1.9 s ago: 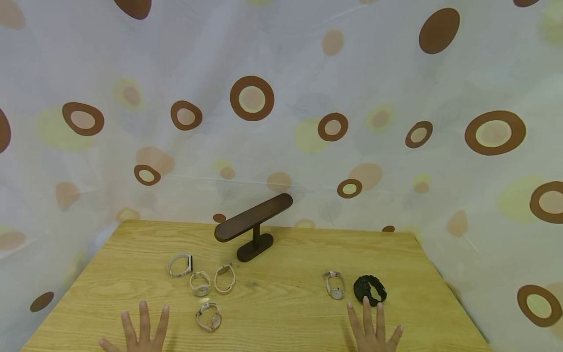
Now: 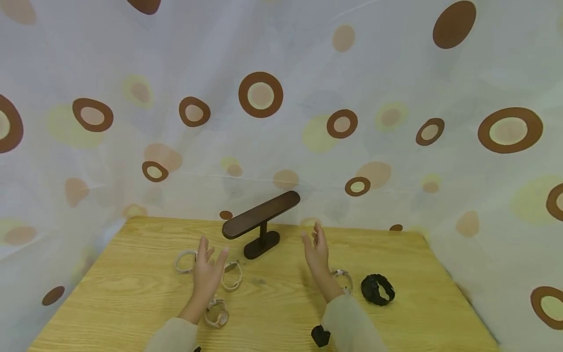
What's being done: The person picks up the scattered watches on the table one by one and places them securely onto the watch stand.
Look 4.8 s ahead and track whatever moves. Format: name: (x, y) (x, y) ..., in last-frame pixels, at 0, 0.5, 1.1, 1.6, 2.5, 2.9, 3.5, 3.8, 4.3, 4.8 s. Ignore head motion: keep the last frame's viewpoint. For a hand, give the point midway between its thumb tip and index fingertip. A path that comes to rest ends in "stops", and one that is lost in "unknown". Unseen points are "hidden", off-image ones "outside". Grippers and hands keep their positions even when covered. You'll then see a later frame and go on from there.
left hand: (224, 238) (230, 226) (235, 227) (232, 224) stops
right hand: (316, 224) (312, 214) (309, 210) (309, 215) (313, 212) (312, 212) (312, 211) (312, 212) (313, 216) (316, 218)

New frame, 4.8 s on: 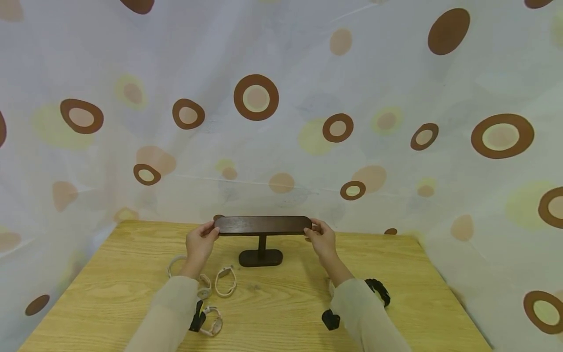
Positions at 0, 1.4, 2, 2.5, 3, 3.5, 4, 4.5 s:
dark wooden watch stand: (263, 231) (279, 239) (283, 243) stops
left hand: (226, 224) (241, 230) (245, 232) (245, 233) (244, 232) (234, 238) (233, 253) (236, 260)
right hand: (312, 222) (329, 231) (335, 236) (335, 236) (333, 237) (320, 258) (268, 282) (247, 277)

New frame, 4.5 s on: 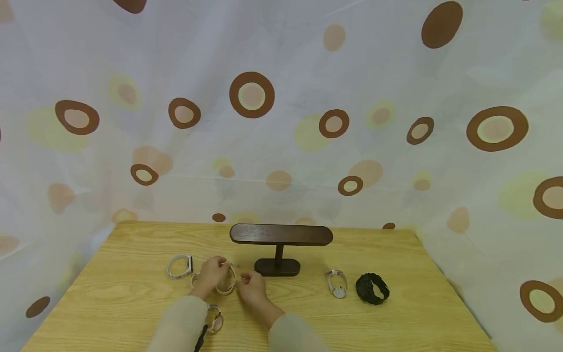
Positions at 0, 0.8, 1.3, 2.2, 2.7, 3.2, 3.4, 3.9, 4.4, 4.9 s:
cream-strap watch with white dial: (226, 279) (233, 280) (239, 278) (252, 278) (258, 276) (263, 277) (263, 278) (266, 279) (269, 282) (279, 284)
left hand: (235, 258) (241, 261) (239, 262) (252, 266) (259, 266) (266, 269) (266, 270) (268, 271) (270, 273) (254, 260)
right hand: (247, 275) (249, 271) (254, 270) (266, 266) (272, 260) (266, 268) (266, 272) (270, 276) (274, 278) (283, 280)

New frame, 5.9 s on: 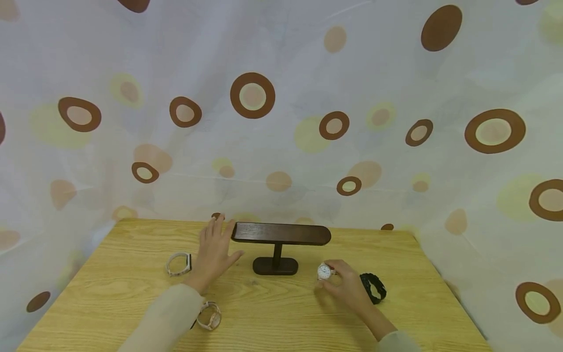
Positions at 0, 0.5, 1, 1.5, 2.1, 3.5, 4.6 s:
cream-strap watch with white dial: (324, 273) (338, 258) (338, 246) (334, 239) (329, 236) (322, 236) (314, 233)
left hand: (248, 234) (258, 235) (257, 231) stops
right hand: (327, 269) (341, 254) (341, 242) (337, 235) (333, 233) (325, 233) (316, 231)

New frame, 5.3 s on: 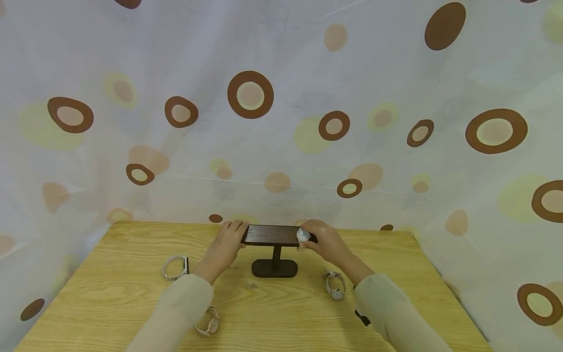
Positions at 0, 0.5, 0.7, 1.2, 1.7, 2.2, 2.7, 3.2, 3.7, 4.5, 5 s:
cream-strap watch with white dial: (303, 236) (296, 235) (293, 235) (287, 235) stops
rose-gold metal watch: (208, 321) (208, 321) (208, 321) (208, 321) (208, 321) (208, 321) (208, 321) (208, 321) (208, 321) (214, 322) (232, 321)
right hand: (305, 235) (299, 234) (296, 234) (290, 234) (290, 234) (291, 233) (289, 232) (290, 250) (273, 288) (252, 319) (247, 314)

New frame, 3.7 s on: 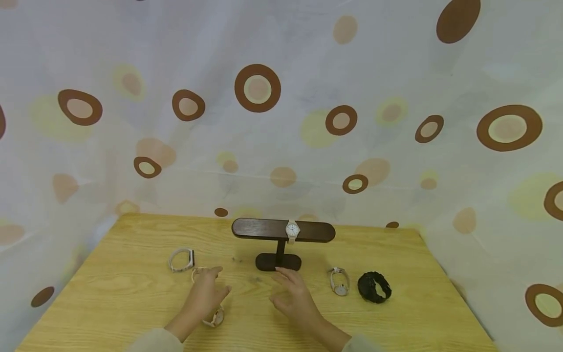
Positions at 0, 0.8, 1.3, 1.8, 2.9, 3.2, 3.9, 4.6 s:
rose-gold metal watch: (214, 317) (219, 314) (237, 313) (253, 309) (272, 299) (280, 292) (316, 275) (335, 265)
left hand: (235, 274) (233, 302) (249, 298) (259, 295) (270, 286) (269, 280) (252, 259) (249, 232)
right hand: (277, 282) (257, 312) (252, 307) (258, 303) (277, 293) (285, 287) (318, 271) (337, 261)

